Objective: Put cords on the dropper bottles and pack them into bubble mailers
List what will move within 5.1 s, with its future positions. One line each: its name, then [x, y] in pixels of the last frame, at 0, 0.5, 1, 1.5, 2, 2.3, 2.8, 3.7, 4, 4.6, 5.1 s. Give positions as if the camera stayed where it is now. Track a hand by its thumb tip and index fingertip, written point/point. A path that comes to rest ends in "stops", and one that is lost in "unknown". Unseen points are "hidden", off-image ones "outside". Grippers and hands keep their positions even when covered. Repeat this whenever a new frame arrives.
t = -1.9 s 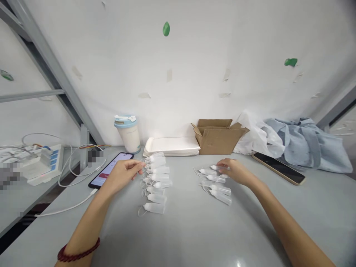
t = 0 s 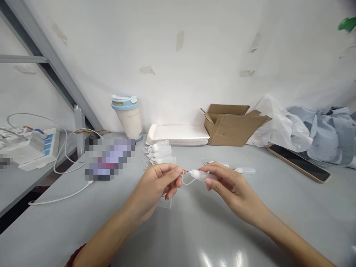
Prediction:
translucent dropper bottle with cord: [200, 175] [200, 176] [200, 179] [200, 181] [201, 180] [201, 177] [202, 182] [175, 163] [189, 168] [193, 175] [180, 165]
left hand: [183, 168]/[181, 185] [185, 166]/[181, 184] [183, 167]/[176, 187] [184, 170]/[184, 185] [185, 172]/[187, 185] [187, 176]/[189, 178] [190, 182]/[191, 192] [154, 154]/[152, 149] [169, 163]/[170, 153] [180, 171]/[190, 175] [173, 164]/[182, 155]
right hand: [206, 178]/[198, 175] [205, 182]/[195, 176] [205, 184]/[195, 178] [203, 185]/[195, 183] [206, 185]/[198, 183] [209, 184]/[200, 177] [212, 185]/[198, 179] [220, 166]/[215, 162] [222, 168]/[213, 165] [217, 166]/[209, 162] [215, 166]/[209, 159]

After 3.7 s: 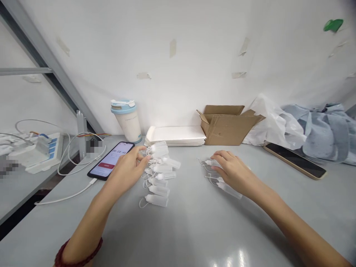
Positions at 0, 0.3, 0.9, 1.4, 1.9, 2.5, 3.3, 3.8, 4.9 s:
translucent dropper bottle with cord: [170, 162] [184, 167] [188, 173] [175, 164] stops
translucent dropper bottle with cord: [213, 162] [212, 162] [209, 162] [208, 160] [200, 168] [200, 172] [197, 175] [197, 176] [194, 180]
left hand: [150, 154]/[149, 150] [164, 162]/[166, 153] [176, 171]/[185, 173] [167, 163]/[176, 155] [182, 175]/[186, 176] [179, 166]/[180, 176] [182, 170]/[186, 185] [183, 171]/[186, 186] [182, 175]/[181, 186]
right hand: [215, 165]/[211, 161] [217, 166]/[209, 165] [212, 165]/[205, 162] [209, 165]/[203, 158] [202, 173]/[197, 165] [203, 171]/[197, 177] [200, 176]/[192, 178] [199, 178]/[193, 179] [195, 177]/[194, 189]

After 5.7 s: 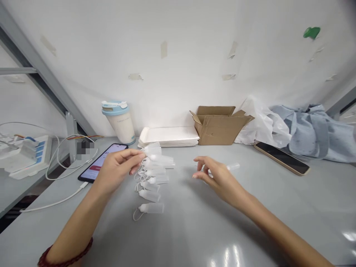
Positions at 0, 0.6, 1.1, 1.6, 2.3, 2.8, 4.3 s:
translucent dropper bottle with cord: [233, 167] [228, 168] [227, 162] [195, 171] [195, 179] [191, 180] [191, 179]
left hand: [145, 155]/[147, 159] [142, 160]/[139, 167] [148, 160]/[147, 166] [167, 174]/[171, 163] [174, 175]/[172, 187] [176, 175]/[172, 189] [177, 176]/[178, 185]
right hand: [193, 172]/[193, 164] [238, 170]/[222, 164] [236, 167]/[223, 163] [197, 173]/[187, 167] [192, 178]/[187, 171] [189, 181]/[183, 174] [190, 181]/[185, 172]

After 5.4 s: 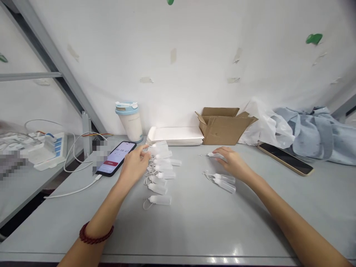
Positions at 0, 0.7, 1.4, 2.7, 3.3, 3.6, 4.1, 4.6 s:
translucent dropper bottle with cord: [216, 155] [221, 158] [213, 160] [195, 168] [195, 170] [196, 173] [196, 176] [196, 172]
left hand: [150, 153]/[150, 146] [151, 149]/[149, 142] [153, 148]/[161, 142] [177, 163]/[178, 171] [180, 168]/[182, 178] [182, 170]/[184, 179] [184, 176]/[186, 184] [182, 173]/[186, 172]
right hand: [217, 157]/[212, 155] [219, 160]/[217, 158] [212, 163]/[206, 161] [199, 173]/[190, 173] [199, 174]/[190, 174] [199, 176]/[192, 177] [199, 180]/[191, 180] [199, 177]/[192, 175]

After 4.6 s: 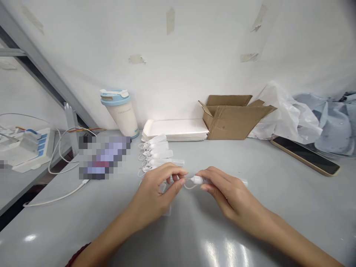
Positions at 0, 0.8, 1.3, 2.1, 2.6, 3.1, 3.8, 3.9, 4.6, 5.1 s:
translucent dropper bottle with cord: [201, 180] [195, 174] [159, 143] stops
translucent dropper bottle with cord: hidden hidden [233, 180] [225, 178] [209, 172] [216, 180] [216, 177] [216, 177] stops
left hand: [183, 180]/[189, 179] [181, 176]/[182, 185] [146, 145]/[148, 148] [151, 150]/[153, 147] [186, 181]/[191, 170] [190, 189]/[191, 191] [191, 188]/[194, 195] stops
right hand: [206, 185]/[196, 182] [204, 183]/[196, 173] [236, 185]/[236, 175] [220, 172]/[229, 180] [211, 169]/[209, 174] [214, 161]/[226, 183] [213, 164]/[217, 175] [212, 165]/[216, 177] [214, 162]/[226, 181] [213, 163]/[231, 184]

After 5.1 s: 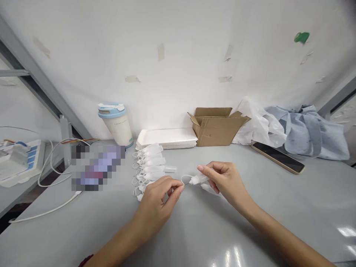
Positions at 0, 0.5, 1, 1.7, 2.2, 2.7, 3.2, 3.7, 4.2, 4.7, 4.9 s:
translucent dropper bottle with cord: [200, 179] [199, 179] [200, 180] [200, 181] [200, 180] [197, 181] [198, 188] [196, 188] [195, 186] [182, 173] [157, 150]
left hand: [180, 187]/[184, 193] [180, 188]/[184, 194] [180, 188]/[184, 193] [181, 188]/[184, 195] [180, 190]/[185, 195] [181, 190]/[186, 195] [182, 197]/[186, 203] [182, 194]/[187, 199] [178, 190]/[183, 197] [162, 174]/[163, 179] [144, 158]/[144, 160]
right hand: [198, 165]/[214, 183] [197, 165]/[213, 184] [198, 164]/[214, 183] [197, 165]/[215, 183] [196, 166]/[212, 184] [198, 166]/[208, 187] [196, 174]/[206, 189] [194, 176]/[203, 194] [193, 175]/[204, 193] [183, 193]/[189, 179] [198, 176]/[202, 170]

